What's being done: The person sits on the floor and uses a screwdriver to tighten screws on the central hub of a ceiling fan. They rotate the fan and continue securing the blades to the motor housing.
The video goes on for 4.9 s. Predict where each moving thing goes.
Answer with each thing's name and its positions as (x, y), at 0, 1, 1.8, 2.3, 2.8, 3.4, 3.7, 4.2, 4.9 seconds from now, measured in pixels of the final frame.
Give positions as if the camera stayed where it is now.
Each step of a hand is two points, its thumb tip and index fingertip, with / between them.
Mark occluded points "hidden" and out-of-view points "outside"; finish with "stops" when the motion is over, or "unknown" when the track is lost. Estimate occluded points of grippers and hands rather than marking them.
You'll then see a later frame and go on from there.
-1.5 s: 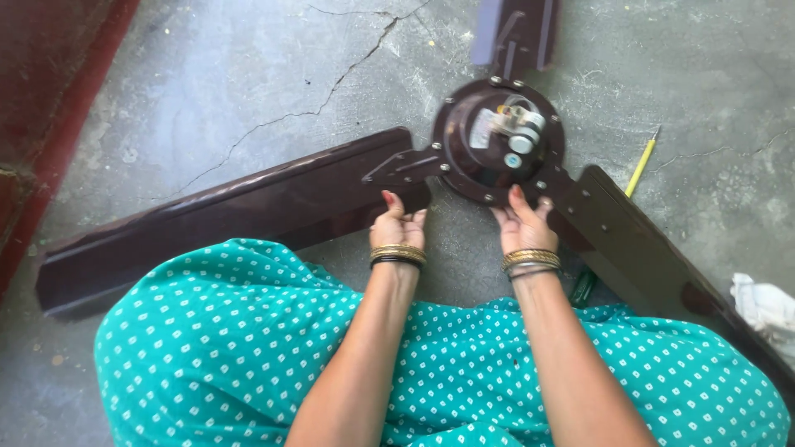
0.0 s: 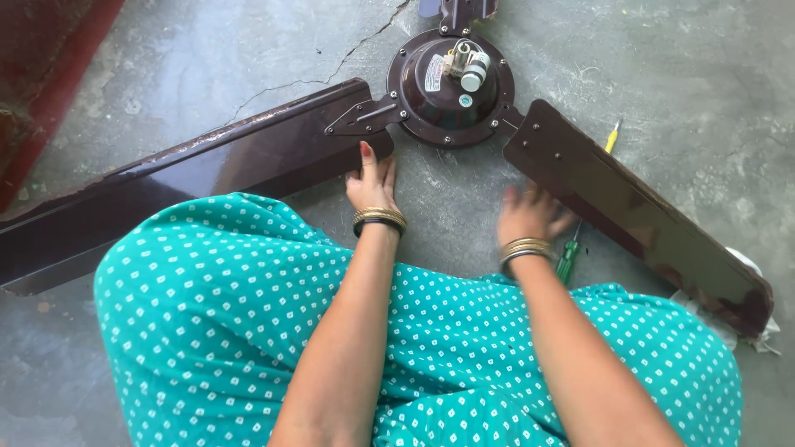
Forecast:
brown three-blade ceiling fan: (450, 88) (452, 78) (452, 78) (452, 78) (452, 78) (452, 78) (452, 78) (452, 78) (445, 65)
small metal screw: hidden hidden hidden hidden hidden (540, 221) (556, 174) (539, 107) (512, 86)
left hand: (365, 152)/(365, 155) (460, 331)/(443, 281) (453, 344)/(460, 315) (460, 292)/(460, 277) (463, 277)/(471, 260) (477, 263)/(476, 222) (485, 228)/(492, 192) (490, 153)/(488, 131) (451, 134)/(439, 145)
right hand: (511, 189)/(539, 174) (500, 246)/(509, 230) (491, 306)/(510, 312) (532, 271)/(537, 250) (541, 265)/(534, 254) (544, 222)/(534, 212) (560, 178)/(556, 170) (544, 104)/(546, 93) (524, 86)/(516, 77)

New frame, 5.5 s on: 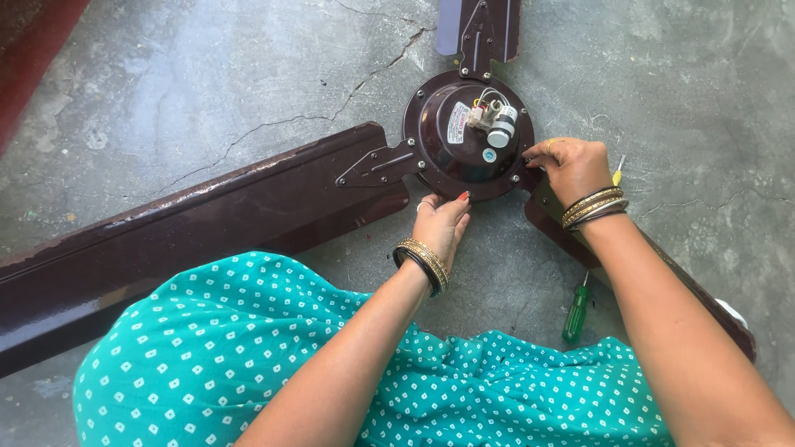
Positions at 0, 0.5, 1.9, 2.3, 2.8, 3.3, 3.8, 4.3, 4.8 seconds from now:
brown three-blade ceiling fan: (468, 135) (469, 132) (472, 136) (473, 138) (477, 141) (484, 140) (486, 140) (483, 141) (490, 144)
right hand: (543, 157)/(529, 148) (535, 153)/(530, 151) (515, 167)/(540, 157) (523, 166)/(541, 165) (531, 167)/(539, 164) (528, 167)/(542, 168) (528, 166)/(542, 169) (521, 163)/(536, 166) (530, 164)/(542, 166)

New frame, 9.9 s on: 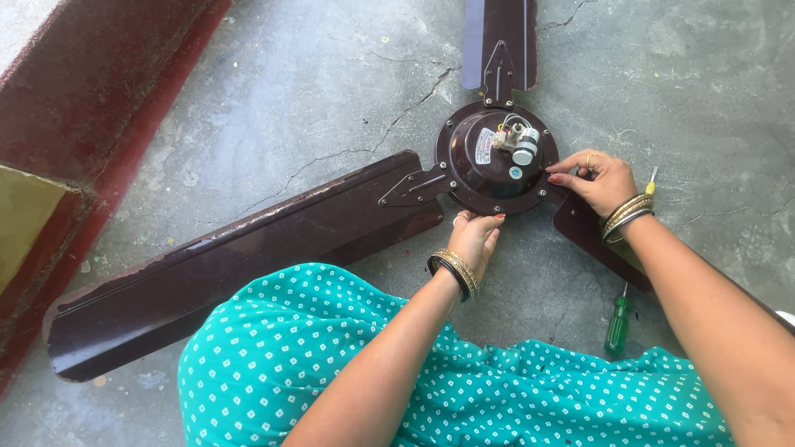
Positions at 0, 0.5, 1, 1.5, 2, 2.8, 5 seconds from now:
brown three-blade ceiling fan: (497, 156) (502, 159) (504, 160) (497, 164) (493, 174) (514, 166) (526, 242)
green-handled screwdriver with yellow shaft: (648, 194) (648, 194) (648, 194) (648, 194) (648, 194) (639, 207) (743, 242)
small metal screw: (548, 173) (551, 175) (549, 172) (548, 170) (548, 179) (548, 194) (548, 194)
right hand: (552, 182)/(554, 168) (548, 183)/(560, 170) (544, 171)/(564, 177) (546, 178)/(555, 173) (542, 171)/(558, 181) (633, 190)/(658, 188) (746, 234)/(764, 214)

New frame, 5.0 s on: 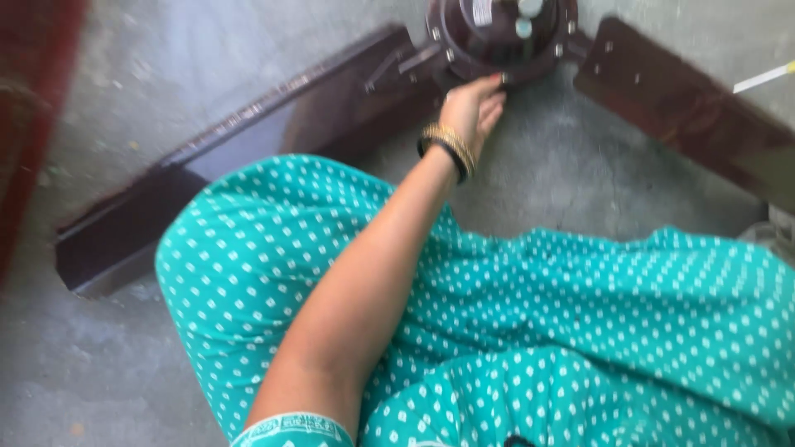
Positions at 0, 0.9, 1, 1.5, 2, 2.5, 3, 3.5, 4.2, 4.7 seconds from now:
brown three-blade ceiling fan: (501, 25) outside outside outside outside (670, 14) stops
green-handled screwdriver with yellow shaft: (780, 71) (687, 68) (681, 60) (724, 26) outside (704, 183) outside outside outside outside
left hand: (493, 73)/(499, 72) (451, 69)/(442, 74) (453, 81)/(433, 72) (453, 78)/(433, 71) (462, 79)/(438, 76) (522, 123)/(502, 118) outside unknown
right hand: (786, 71)/outside (730, 22)/(745, 0) (717, 8)/outside outside outside (592, 266)/(569, 255) (610, 311)/(593, 304) (663, 55)/(678, 21) (635, 30)/outside (634, 36)/outside

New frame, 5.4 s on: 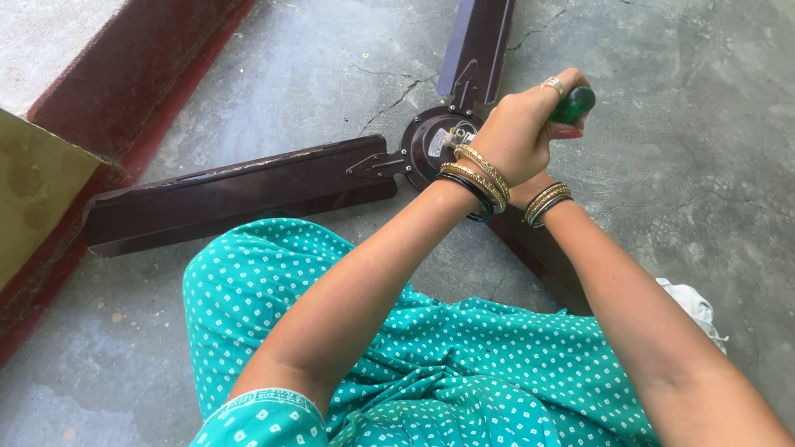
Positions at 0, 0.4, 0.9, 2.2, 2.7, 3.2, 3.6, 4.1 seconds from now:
green-handled screwdriver with yellow shaft: (565, 112) (572, 121) (544, 160) (592, 121) (579, 123) (598, 114) hidden hidden
left hand: (556, 120)/(583, 87) (565, 130)/(586, 105) (587, 153)/(613, 145) (600, 131)/(630, 85) (614, 139)/(625, 88) (646, 89)/(609, 127) (664, 149)/(608, 170) (655, 116)/(597, 136)
right hand: (483, 175)/(483, 157) (491, 181)/(489, 170) (480, 182)/(488, 185) (483, 170)/(495, 154) (497, 145)/(493, 139) (498, 163)/(493, 156) (494, 171)/(494, 160) (498, 187)/(503, 164)

